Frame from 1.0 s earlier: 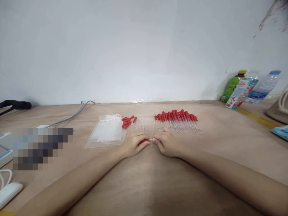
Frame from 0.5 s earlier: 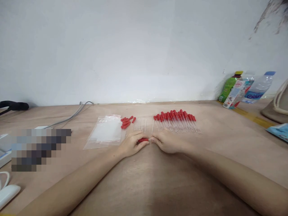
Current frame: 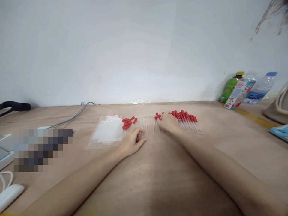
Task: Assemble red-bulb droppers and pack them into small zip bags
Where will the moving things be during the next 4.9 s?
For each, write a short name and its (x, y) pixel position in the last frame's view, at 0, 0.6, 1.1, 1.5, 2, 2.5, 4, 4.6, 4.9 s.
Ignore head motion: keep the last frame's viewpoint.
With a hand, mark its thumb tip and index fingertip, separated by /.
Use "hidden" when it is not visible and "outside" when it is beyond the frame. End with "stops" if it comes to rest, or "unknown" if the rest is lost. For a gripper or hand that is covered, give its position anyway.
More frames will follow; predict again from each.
red rubber bulb: (135, 121) (135, 121) (135, 119) (140, 117) (146, 137) (147, 134) (147, 140) (147, 140) (157, 123)
clear dropper tube: hidden (153, 127) (155, 128) (158, 132) (156, 135) (157, 135) (156, 140) (155, 140) (163, 129)
left hand: (145, 139)/(145, 134) (145, 137)/(144, 135) (139, 118)/(133, 119) (142, 118)/(140, 118) (150, 139)/(148, 136) (148, 137)/(146, 132) (150, 142)/(152, 141) (150, 141)/(152, 139) (145, 137)/(144, 128)
right hand: (159, 119)/(161, 121) (153, 124)/(156, 127) (156, 128)/(159, 129) (162, 132)/(162, 135) (160, 137)/(157, 136) (160, 136)/(157, 135) (158, 140)/(156, 142) (155, 140)/(155, 144) (162, 129)/(161, 133)

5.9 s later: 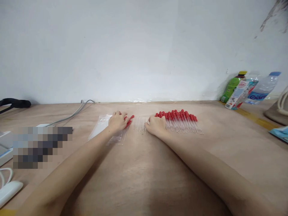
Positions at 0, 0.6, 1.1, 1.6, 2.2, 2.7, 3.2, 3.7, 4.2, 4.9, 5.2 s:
red rubber bulb: (132, 118) (134, 116) (139, 119) (140, 112) (146, 135) (147, 134) (148, 140) (146, 142) (146, 142) (170, 116) (170, 115)
clear dropper tube: hidden hidden (153, 124) (161, 123) (157, 136) (157, 137) (157, 140) (156, 141) (155, 142) (173, 124) (173, 124)
small clear zip bag: (116, 131) (126, 135) (118, 132) stops
left hand: (129, 117)/(127, 116) (140, 121)/(138, 122) (141, 117)/(139, 116) (142, 112)/(141, 112) (150, 137)/(146, 136) (150, 137)/(151, 135) (150, 142)/(152, 143) (151, 144)/(152, 142) (150, 143)/(152, 142) (146, 139)/(145, 136) (146, 139)/(145, 138)
right hand: (147, 122)/(150, 123) (152, 124)/(153, 126) (155, 125)/(157, 128) (165, 125)/(163, 125) (163, 139)/(160, 138) (161, 140)/(158, 139) (161, 141)/(156, 141) (158, 141)/(156, 142) (156, 141)/(157, 146) (171, 118)/(174, 124) (171, 118)/(174, 125)

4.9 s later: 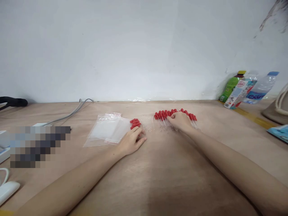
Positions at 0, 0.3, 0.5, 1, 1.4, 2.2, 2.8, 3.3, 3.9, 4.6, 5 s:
red rubber bulb: hidden hidden hidden (134, 125) (133, 125) (145, 136) (145, 132) (146, 134) (147, 139) (145, 137) (163, 117)
clear dropper tube: hidden hidden hidden (151, 123) (155, 123) (162, 130) (157, 134) (156, 137) (157, 139) (154, 138) (168, 125)
left hand: (145, 138)/(145, 135) (145, 138)/(145, 137) (145, 138)/(145, 137) (136, 124)/(136, 124) (135, 125)/(135, 125) (143, 136)/(147, 137) (146, 134)/(147, 133) (148, 136)/(148, 135) (150, 141)/(151, 141) (149, 139)/(149, 138) (145, 137)/(145, 130)
right hand: (170, 117)/(173, 123) (171, 118)/(173, 124) (168, 117)/(171, 123) (153, 122)/(154, 124) (155, 121)/(158, 122) (166, 133)/(164, 133) (161, 136)/(158, 135) (160, 139)/(156, 138) (160, 138)/(156, 139) (155, 139)/(154, 143) (166, 122)/(167, 126)

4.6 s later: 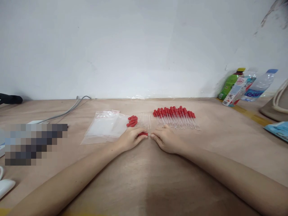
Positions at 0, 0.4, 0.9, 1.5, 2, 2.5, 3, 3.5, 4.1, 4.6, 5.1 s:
red rubber bulb: (144, 134) (162, 114) (171, 112) hidden hidden hidden hidden hidden hidden hidden hidden
clear dropper tube: (152, 135) (167, 122) (174, 121) hidden hidden hidden hidden hidden hidden hidden hidden
red rubber bulb: hidden hidden hidden (132, 125) (130, 124) (142, 127) (145, 131) (146, 135) (145, 138) (144, 136) (155, 115)
clear dropper tube: hidden hidden hidden (150, 121) (149, 117) (161, 126) (156, 132) (155, 136) (155, 138) (152, 137) (160, 123)
left hand: (147, 136)/(148, 136) (143, 135)/(143, 128) (143, 135)/(143, 132) (136, 125)/(136, 125) (130, 123)/(129, 124) (142, 128)/(143, 127) (147, 133)/(148, 132) (148, 136)/(150, 137) (149, 140)/(150, 139) (147, 138)/(149, 137) (144, 136)/(143, 136)
right hand: (153, 136)/(153, 140) (165, 120)/(165, 124) (171, 115)/(173, 114) (151, 118)/(154, 121) (151, 117)/(153, 117) (166, 129)/(162, 128) (160, 134)/(158, 134) (159, 135)/(156, 136) (157, 137)/(154, 138) (153, 137)/(154, 142) (159, 117)/(161, 122)

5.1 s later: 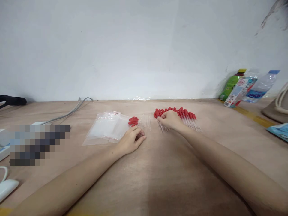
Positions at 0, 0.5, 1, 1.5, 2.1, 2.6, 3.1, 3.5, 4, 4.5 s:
red rubber bulb: (156, 116) (153, 114) (149, 115) stops
clear dropper tube: (161, 124) (154, 123) (150, 124) stops
red rubber bulb: hidden hidden hidden (135, 124) (138, 124) (150, 137) (150, 136) (151, 140) (149, 140) (148, 138)
clear dropper tube: hidden hidden hidden (153, 120) (166, 130) (160, 136) (160, 137) (160, 141) (159, 140) (157, 138)
left hand: (145, 137)/(144, 137) (145, 137)/(144, 137) (145, 137)/(144, 137) (139, 128)/(139, 129) (137, 125)/(136, 126) (152, 138)/(153, 138) (152, 137)/(153, 137) (152, 141)/(156, 141) (153, 142)/(154, 142) (152, 140)/(154, 138)
right hand: (160, 118)/(162, 124) (152, 117)/(156, 119) (149, 120)/(151, 121) (153, 119)/(154, 123) (169, 132)/(166, 130) (165, 138)/(161, 137) (165, 139)/(161, 138) (163, 141)/(158, 142) (163, 141)/(159, 141) (157, 138)/(157, 142)

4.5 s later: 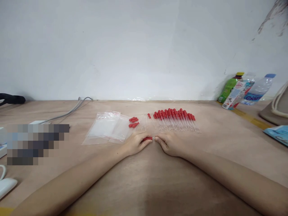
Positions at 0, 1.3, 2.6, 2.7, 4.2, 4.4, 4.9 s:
red rubber bulb: (148, 139) (152, 116) stops
red rubber bulb: hidden (132, 125) (147, 138) (146, 135) (146, 141) (146, 141) (150, 121)
clear dropper tube: hidden (147, 123) (158, 135) (158, 137) (156, 140) (155, 141) (157, 128)
left hand: (151, 140)/(153, 139) (134, 126)/(133, 126) (149, 139)/(151, 138) (148, 137)/(150, 136) (150, 142)/(151, 142) (149, 142)/(151, 141) (140, 128)/(139, 123)
right hand: (157, 139)/(156, 142) (149, 118)/(152, 121) (164, 137)/(160, 136) (164, 139)/(160, 138) (157, 140)/(158, 145) (157, 140)/(157, 146) (156, 126)/(160, 134)

